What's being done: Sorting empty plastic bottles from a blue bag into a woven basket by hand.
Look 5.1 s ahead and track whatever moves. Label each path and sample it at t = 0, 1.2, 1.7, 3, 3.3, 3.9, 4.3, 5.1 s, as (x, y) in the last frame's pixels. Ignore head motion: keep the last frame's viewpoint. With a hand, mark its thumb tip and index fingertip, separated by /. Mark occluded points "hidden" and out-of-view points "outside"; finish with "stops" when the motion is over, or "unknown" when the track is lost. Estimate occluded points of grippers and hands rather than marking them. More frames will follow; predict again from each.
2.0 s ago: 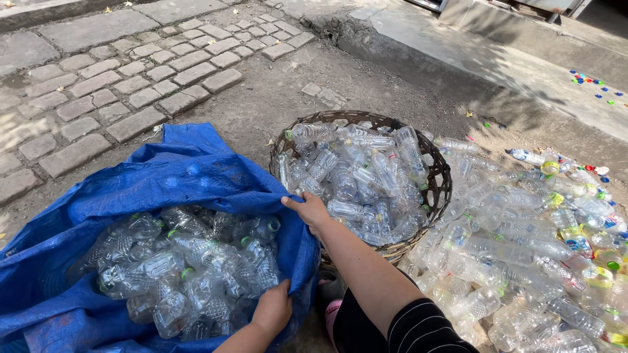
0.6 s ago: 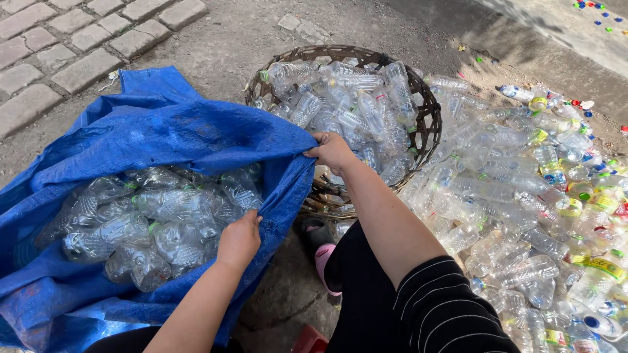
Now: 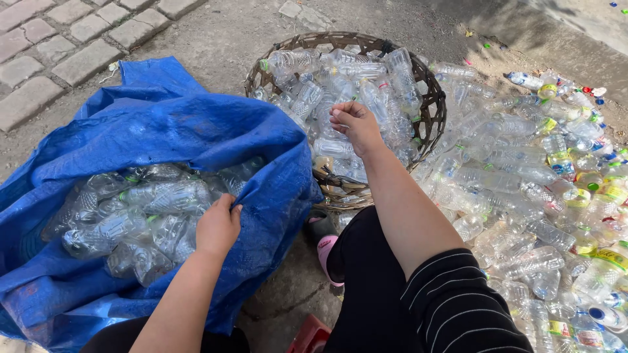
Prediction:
blue tarp bag: (157, 196) (147, 190) (161, 185) (149, 203) (162, 198) (182, 191) (174, 204) (140, 219)
small amber bottle: hidden hidden (332, 131) (344, 157) (338, 173) stops
clear bottle with green neck ring: (289, 121) (289, 121) (289, 121) (289, 121) (289, 121) (291, 124) (308, 129) (206, 166)
left hand: (238, 206)/(233, 205) (288, 247)/(271, 219) (279, 244)/(266, 218) (281, 239)/(262, 214) (283, 242)/(264, 218) (291, 227)/(275, 213) (286, 218)/(270, 204) (252, 183)/(239, 176)
right hand: (334, 112)/(336, 108) (323, 165)/(326, 164) (354, 130)/(361, 133) (359, 149)/(360, 150) (348, 144)/(354, 136) (303, 147)/(315, 140) (329, 136)/(329, 140) (256, 195)/(258, 165)

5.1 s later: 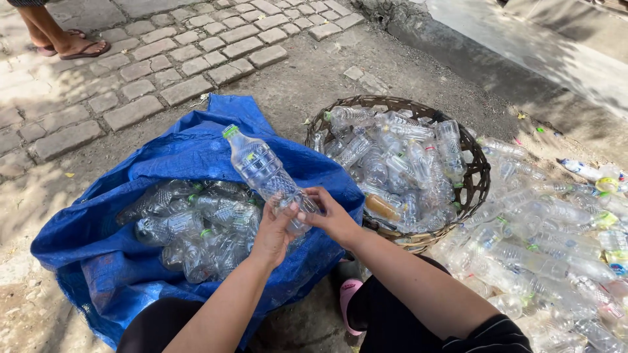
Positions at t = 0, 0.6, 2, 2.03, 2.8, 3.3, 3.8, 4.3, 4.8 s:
clear bottle with green neck ring: (267, 176) (313, 206) (298, 227) (298, 226) (305, 230) (303, 233) (304, 227) (297, 240) (266, 228)
left hand: (295, 204)/(284, 196) (287, 238)/(318, 231) (318, 267)/(292, 237) (318, 267)/(294, 237) (292, 259)/(326, 246) (284, 261)/(328, 252) (311, 263)/(316, 251) (312, 269)/(299, 250) (251, 262)/(232, 240)
right hand: (296, 215)/(302, 190) (332, 176)/(317, 164) (287, 220)/(295, 195) (288, 218)/(297, 193) (299, 214)/(306, 184) (300, 216)/(307, 187) (297, 217)/(307, 185) (286, 233)/(295, 208) (308, 196)/(318, 167)

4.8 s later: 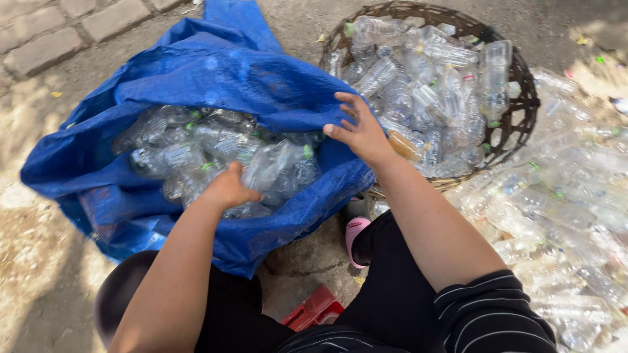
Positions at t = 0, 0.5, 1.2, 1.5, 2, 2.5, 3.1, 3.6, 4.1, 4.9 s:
clear bottle with green neck ring: (275, 165) (306, 155) (306, 155) (306, 155) (306, 155) (306, 155) hidden hidden hidden hidden
clear bottle with red neck ring: (471, 106) (471, 106) (459, 105) (458, 100) (333, 76) (287, 150) (292, 152) (259, 157) (292, 156) (278, 150)
clear ribbed bottle with green neck ring: (496, 78) (496, 78) (496, 78) (496, 78) (496, 78) (496, 78) (496, 78) (496, 78) (496, 78) (483, 89)
left hand: (260, 199)/(240, 174) (285, 175)/(280, 165) (282, 173)/(279, 162) (289, 167)/(287, 155) (322, 150)/(306, 123) (288, 176)/(289, 163) (302, 182)/(289, 169) (270, 177)/(248, 167) (301, 186)/(295, 178) (284, 197)/(283, 190)
right hand: (323, 129)/(338, 94) (327, 118)/(332, 95) (448, 132)/(463, 136) (455, 124)/(459, 128) (341, 119)/(349, 114) (285, 117)/(290, 107) (286, 131)/(297, 120) (287, 136)/(298, 112) (311, 112)/(312, 97) (460, 122)/(490, 122)

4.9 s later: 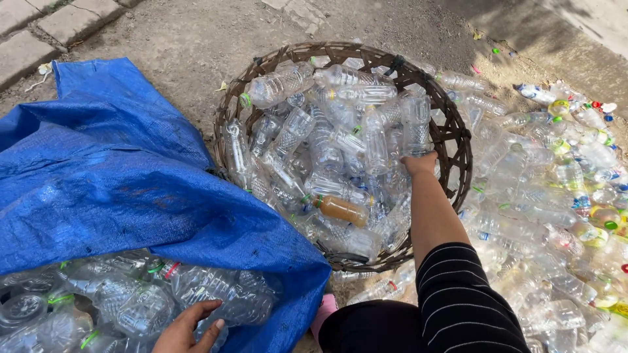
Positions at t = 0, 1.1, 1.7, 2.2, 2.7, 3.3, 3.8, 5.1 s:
clear ribbed bottle with green neck ring: (416, 123) (244, 261) (216, 275) (227, 294) (229, 288) (218, 300) (206, 328) (196, 329)
left hand: (219, 324)/(218, 307) (115, 272)/(180, 265) (192, 346)/(196, 297) (188, 346)/(247, 314) (201, 350)/(239, 307) (185, 337)/(246, 296) outside/(236, 321) outside/(215, 320)
right hand: (401, 158)/(429, 154) (308, 274)/(277, 227) (241, 238)/(228, 226) (234, 258)/(212, 239) (230, 247)/(219, 218) (215, 263)/(206, 229) (203, 300)/(186, 252) (187, 303)/(177, 265)

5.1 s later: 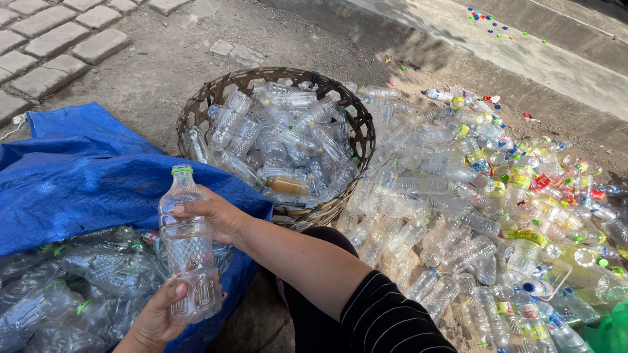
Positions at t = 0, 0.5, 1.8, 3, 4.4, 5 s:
blue tarp bag: (103, 240) (103, 240) (103, 240) (103, 240) (76, 248) (57, 254)
clear ribbed bottle with green neck ring: (189, 245) (191, 246) (170, 244) (154, 246) stops
left hand: (184, 284)/(203, 261) (197, 280)/(206, 265) (220, 244)/(208, 241) (84, 243)/(112, 236) (227, 314)/(207, 288) (65, 322)/outside
right hand: (181, 210)/(171, 196) (177, 216)/(174, 200) (189, 232)/(196, 215) (220, 157)/(230, 143) (240, 169)/(246, 163) (235, 179)/(246, 168)

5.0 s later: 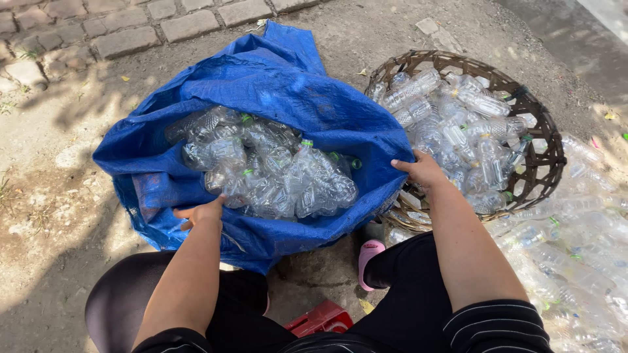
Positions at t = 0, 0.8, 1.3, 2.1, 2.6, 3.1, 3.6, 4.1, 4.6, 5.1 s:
blue tarp bag: (250, 147) (261, 158) (245, 160) (236, 158) (241, 157) (241, 158) (245, 157) (244, 161) (251, 161) (250, 147)
left hand: (222, 193)/(173, 216) (192, 169)/(187, 153) (347, 222)/(325, 168) (329, 165)/(343, 167) (352, 182)/(361, 185) (344, 178)/(359, 180) (341, 179)/(362, 180) (362, 190)/(372, 195) (363, 212)/(381, 198) (370, 217)/(385, 196)
right hand: (390, 162)/(402, 157) (427, 136)/(424, 134) (367, 153)/(372, 145) (357, 181)/(356, 175) (351, 179)/(355, 171) (390, 226)/(392, 218) (408, 260)/(410, 254) (376, 169)/(378, 169) (395, 156)/(394, 158) (364, 172)/(380, 144)

